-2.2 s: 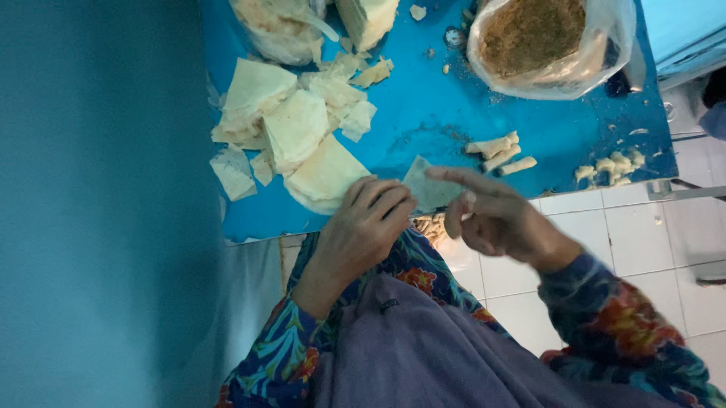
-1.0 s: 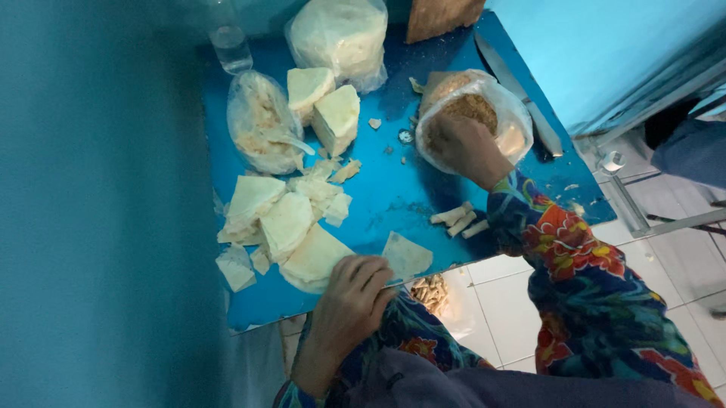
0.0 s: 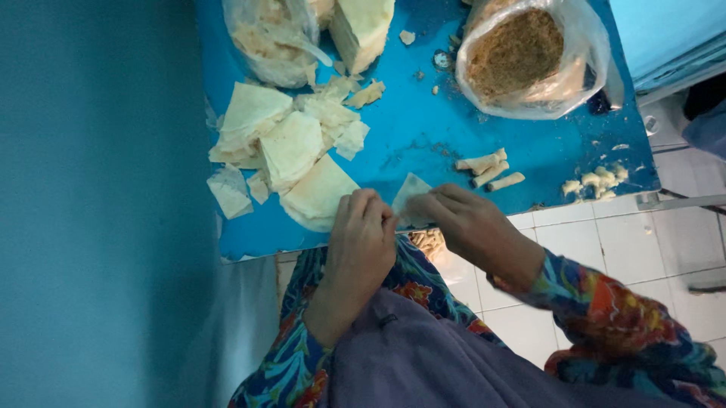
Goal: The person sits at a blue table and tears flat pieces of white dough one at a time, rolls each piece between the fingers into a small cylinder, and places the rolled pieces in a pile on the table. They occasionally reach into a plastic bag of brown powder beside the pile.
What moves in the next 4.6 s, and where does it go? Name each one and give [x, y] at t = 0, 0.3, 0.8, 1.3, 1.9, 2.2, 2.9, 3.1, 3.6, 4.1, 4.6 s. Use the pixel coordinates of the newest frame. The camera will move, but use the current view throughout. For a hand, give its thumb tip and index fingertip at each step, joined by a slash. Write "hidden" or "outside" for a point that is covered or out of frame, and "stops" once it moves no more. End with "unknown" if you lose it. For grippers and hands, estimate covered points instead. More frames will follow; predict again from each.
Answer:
thin white dough wrapper: [411, 195] [402, 194] [419, 185] [419, 185] [406, 183] [408, 180] [415, 187] [414, 184] [415, 199] [411, 188] [462, 193]
thin stack of dough wrappers: [319, 193] [319, 193] [319, 193] [319, 193] [319, 193] [319, 193] [319, 193] [319, 193] [319, 193] [319, 193] [334, 187]
left hand: [396, 218]/[387, 213] [391, 215]/[381, 214] [390, 218]/[404, 194] [394, 221]/[408, 194] [396, 210]/[402, 198] [402, 204]/[408, 191] [413, 196]/[409, 194] [405, 201]/[407, 189] [403, 219]/[406, 207] [423, 208]/[401, 162] [340, 201]/[331, 191]
right hand: [435, 216]/[415, 206] [438, 203]/[422, 184] [446, 185]/[439, 158] [457, 192]/[435, 160] [426, 215]/[411, 179] [419, 193]/[404, 157] [425, 196]/[415, 156] [432, 199]/[421, 170] [436, 211]/[426, 176] [447, 215]/[421, 174] [465, 196]/[474, 156]

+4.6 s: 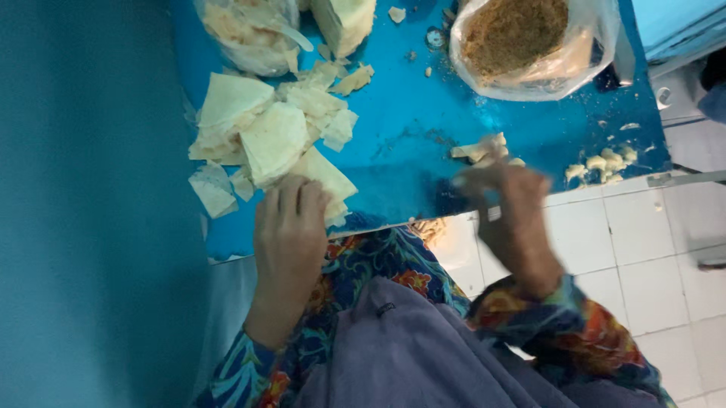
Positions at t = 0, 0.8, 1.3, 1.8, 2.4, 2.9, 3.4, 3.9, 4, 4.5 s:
thin white dough wrapper: [463, 180] [465, 131] [466, 131] hidden hidden [465, 135] stops
thin white dough wrapper: hidden hidden hidden hidden [412, 171] [404, 187] [415, 203] [415, 210] [414, 211] [406, 215]
thin stack of dough wrappers: [323, 181] [321, 188] [321, 185] [350, 193] [349, 210] [295, 198] [303, 206] stops
left hand: [329, 199]/[317, 189] [319, 216]/[308, 209] [318, 210]/[307, 205] [356, 179]/[348, 173] [349, 215]/[348, 194] [377, 222]/[378, 198] [403, 244]/[403, 225] [399, 250]/[398, 228] [398, 251]/[399, 230] [384, 249]/[391, 236]
right hand: [467, 185]/[475, 141] [491, 133]/[492, 83] [477, 135]/[470, 87] [413, 209]/[430, 112] [432, 164]/[434, 94] [480, 202]/[462, 173] [619, 225]/[590, 189] [614, 222]/[583, 198] [614, 216]/[591, 216] [436, 210]/[388, 193]

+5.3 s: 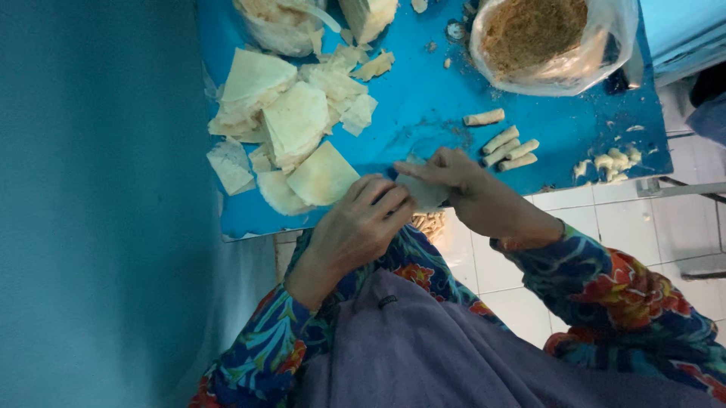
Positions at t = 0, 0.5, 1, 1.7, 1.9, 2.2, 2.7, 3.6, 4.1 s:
left hand: [402, 217]/[408, 203] [400, 217]/[404, 203] [400, 216]/[408, 200] [405, 220]/[413, 203] [401, 218]/[411, 200] [402, 212]/[409, 198] [400, 205]/[401, 191] [398, 203]/[385, 199] [405, 202]/[399, 196]
right hand: [437, 195]/[395, 168] [458, 173]/[414, 162] [453, 169]/[432, 150] [552, 43]/[540, 25] [543, 40]/[536, 5] [522, 28]/outside [495, 37]/outside [442, 200]/[427, 190] [460, 188]/[457, 167]

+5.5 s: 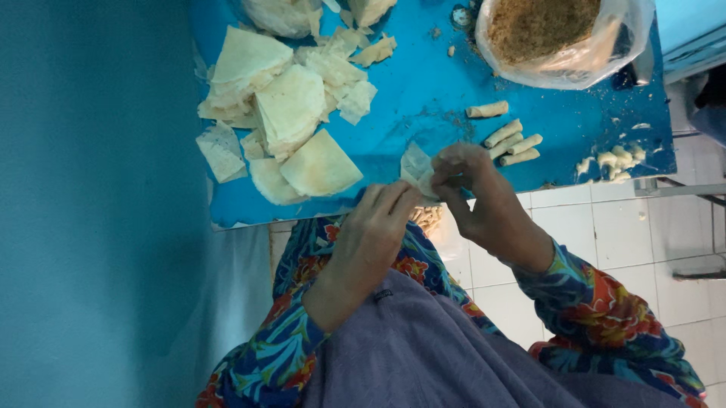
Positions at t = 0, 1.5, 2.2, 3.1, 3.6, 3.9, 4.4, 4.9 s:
thin white dough wrapper: [419, 172] [417, 169] [418, 159] [419, 162] [410, 143] [490, 134] [505, 131] [507, 126]
thin stack of dough wrappers: [321, 164] [321, 164] [321, 164] [321, 164] [330, 162] [329, 162] [334, 164] [375, 159]
left hand: [402, 216]/[415, 192] [409, 172]/[410, 162] [401, 180]/[409, 166] [420, 199]/[413, 157] [322, 163]/[308, 147] [312, 159]/[305, 158] [327, 161]/[321, 160] [362, 158]/[366, 143]
right hand: [437, 193]/[444, 158] [433, 180]/[428, 118] [434, 173]/[439, 118] [462, 199]/[438, 157] [422, 159]/[431, 104] [490, 144]/[545, 83] [519, 121]/[530, 61] [388, 179]/[402, 125]

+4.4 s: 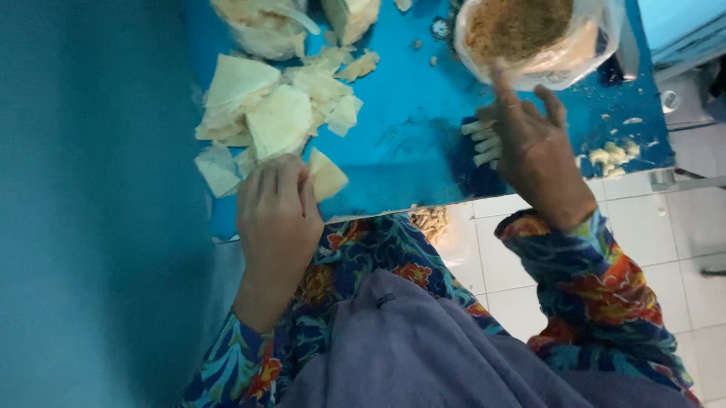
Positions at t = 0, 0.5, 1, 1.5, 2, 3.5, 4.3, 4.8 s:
thin white dough wrapper: hidden hidden hidden [418, 170] [397, 169] [394, 190] stops
thin stack of dough wrappers: [320, 176] [355, 170] [379, 166] [346, 184] [287, 180] stops
left hand: [310, 174]/[305, 173] [343, 168]/[347, 154] [382, 189]/[362, 142] [328, 175]/[323, 152] [376, 215]/[378, 191] [372, 220]/[380, 201] stops
right hand: [496, 124]/[495, 68] [369, 188]/[371, 137] [392, 185]/[425, 105] [440, 161]/[441, 113] [440, 197]/[422, 177] [426, 177]/[372, 165] [437, 200]/[395, 170] [433, 181]/[375, 172]

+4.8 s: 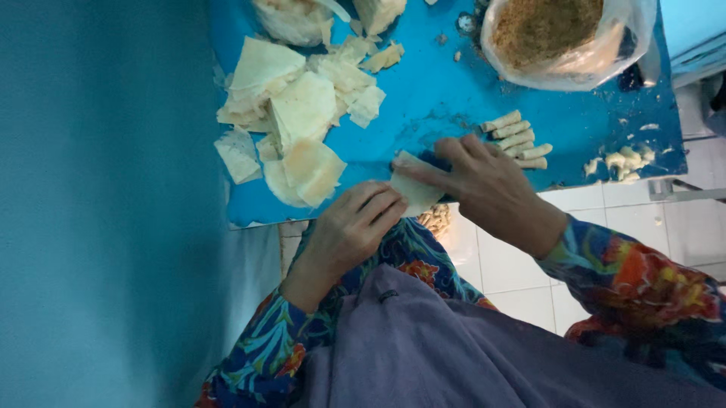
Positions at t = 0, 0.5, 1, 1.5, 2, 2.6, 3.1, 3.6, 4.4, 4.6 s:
thin white dough wrapper: [416, 185] [417, 182] [423, 167] [425, 167] [421, 171] [421, 171] [422, 170] [413, 172] [420, 170] [421, 169]
left hand: [390, 215]/[404, 198] [390, 213]/[402, 198] [395, 172]/[406, 165] [399, 185]/[407, 177] [384, 195]/[399, 189] [388, 195]/[400, 190] [391, 197]/[399, 192] [395, 195]/[397, 194] [396, 197]/[401, 191] [405, 197]/[408, 184]
right hand: [455, 178]/[398, 166] [441, 186]/[403, 168] [443, 167]/[448, 146] [463, 169]/[454, 155] [517, 30]/outside [517, 19]/outside [512, 19]/outside [421, 175]/[425, 155] [452, 173]/[451, 148] [452, 172]/[446, 145]

